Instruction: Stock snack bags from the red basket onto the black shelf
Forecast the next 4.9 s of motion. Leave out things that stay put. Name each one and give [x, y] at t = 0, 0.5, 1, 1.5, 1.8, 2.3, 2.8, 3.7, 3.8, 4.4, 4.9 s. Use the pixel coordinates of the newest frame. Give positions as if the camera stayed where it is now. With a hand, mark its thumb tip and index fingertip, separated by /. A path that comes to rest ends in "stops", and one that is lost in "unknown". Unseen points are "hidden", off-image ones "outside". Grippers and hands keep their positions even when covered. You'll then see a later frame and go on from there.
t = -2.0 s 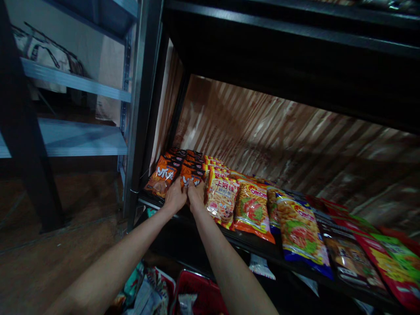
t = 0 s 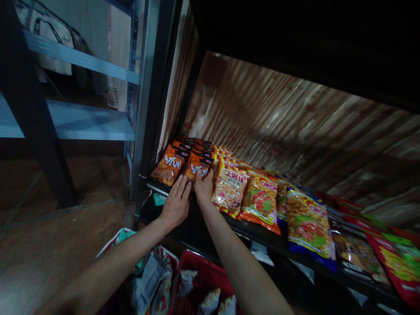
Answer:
orange and black snack bag: [197, 169] [195, 174] [193, 173] [194, 170] [194, 169] [196, 169] [195, 168] [188, 176] stops
left hand: [185, 198]/[192, 183] [166, 197]/[171, 183] [166, 185]/[167, 172] [176, 179]/[166, 161] [174, 174]/[165, 157] [175, 170]/[168, 157] [176, 164]/[171, 151] stops
right hand: [200, 171]/[210, 168] [197, 180]/[208, 166] [186, 179]/[195, 166] [187, 178]/[196, 166] [187, 178]/[196, 165] [187, 178]/[195, 165] [185, 179]/[195, 165] [169, 145]/[174, 138] [169, 142]/[173, 137] [172, 138]/[174, 141] [196, 146]/[195, 141]

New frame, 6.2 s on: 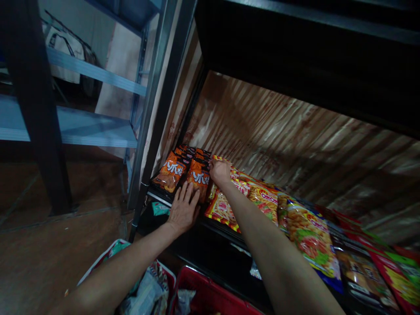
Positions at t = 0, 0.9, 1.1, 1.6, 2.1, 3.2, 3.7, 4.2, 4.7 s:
left hand: [199, 207]/[199, 191] [198, 209]/[202, 189] [198, 208]/[202, 190] [199, 207]/[202, 189] [193, 208]/[198, 194] [167, 213]/[167, 192] [172, 193]/[169, 176] [172, 190]/[169, 174] [177, 183]/[174, 168]
right hand: [211, 165]/[210, 164] [195, 160]/[196, 158] [196, 159]/[197, 157] [199, 157]/[199, 156] [207, 161]/[206, 158] [183, 246]/[179, 227] [216, 228]/[219, 210] [216, 228]/[219, 210] [191, 190]/[194, 176]

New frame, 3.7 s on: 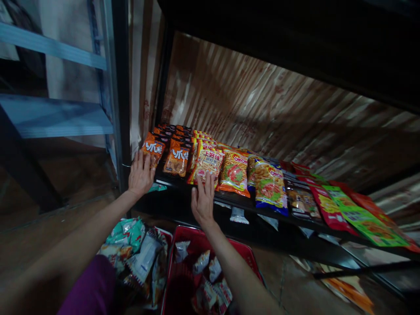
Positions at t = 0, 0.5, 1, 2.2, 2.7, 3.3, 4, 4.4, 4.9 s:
left hand: [154, 169]/[149, 154] [155, 166]/[150, 152] [158, 160]/[153, 147] [159, 159]/[154, 147] [159, 160]/[155, 147] [158, 159]/[157, 147] [158, 160]/[156, 147] [157, 159]/[153, 146] [162, 179]/[165, 166]
right hand: [195, 189]/[197, 175] [194, 189]/[195, 175] [172, 163]/[173, 151] unknown

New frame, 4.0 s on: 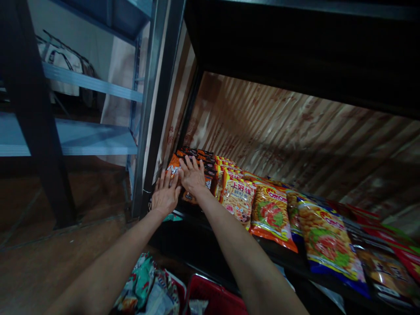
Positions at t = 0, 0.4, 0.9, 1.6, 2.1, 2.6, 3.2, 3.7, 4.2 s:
left hand: [178, 188]/[177, 173] [178, 188]/[175, 172] [182, 213]/[187, 197] [231, 243]/[232, 222] [233, 227]/[229, 207] [232, 206]/[220, 189] [229, 199]/[217, 185] stops
right hand: [180, 170]/[180, 160] [183, 168]/[184, 156] [227, 231]/[225, 209] [253, 220]/[253, 205] [246, 208]/[245, 195] [243, 202]/[248, 193] [241, 195]/[250, 190] [241, 194]/[248, 189] [232, 186]/[234, 173]

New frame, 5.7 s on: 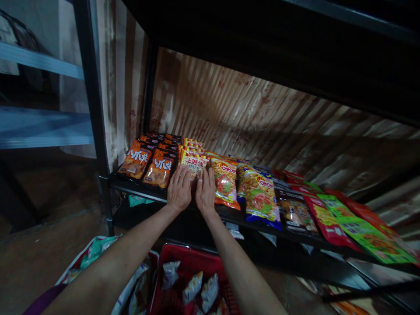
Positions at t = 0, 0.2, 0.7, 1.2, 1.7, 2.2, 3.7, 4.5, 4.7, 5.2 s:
blue-edged yellow snack bag: [261, 199] [261, 199] [261, 199] [261, 199] [261, 199] [261, 199] [260, 190] stops
left hand: [188, 185]/[191, 171] [186, 206]/[191, 191] [177, 233]/[183, 216] [201, 243]/[211, 231] [225, 216]/[227, 198] [224, 209]/[223, 192] [264, 206]/[253, 189] stops
right hand: [202, 181]/[204, 169] [203, 190]/[205, 177] [201, 201]/[202, 185] [228, 243]/[224, 225] [236, 204]/[238, 192] [234, 195]/[237, 186] [277, 198]/[273, 194] [271, 195]/[272, 190] stops

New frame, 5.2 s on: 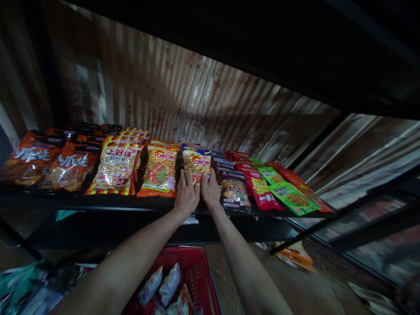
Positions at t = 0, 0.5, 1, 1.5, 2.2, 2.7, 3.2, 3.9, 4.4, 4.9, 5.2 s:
dark brown snack bag: [233, 190] [231, 187] [231, 185] [228, 181] [227, 182] [225, 182] [227, 182] [230, 185] stops
left hand: [197, 184]/[191, 169] [214, 207]/[221, 192] [235, 224]/[234, 208] [232, 215]/[231, 198] [235, 216]/[231, 201] [234, 216]/[230, 200] [231, 217]/[233, 202] [148, 301]/[169, 287] outside outside/[87, 308] [70, 303]/[87, 298]
right hand: [206, 173]/[211, 169] [243, 187]/[255, 181] [243, 190]/[250, 190] [237, 185]/[247, 182] [234, 183]/[238, 175] [232, 184]/[237, 177] [235, 184]/[240, 176] [227, 243]/[227, 233] [183, 252]/[187, 242] [142, 261]/[142, 256] [131, 266]/[128, 262]

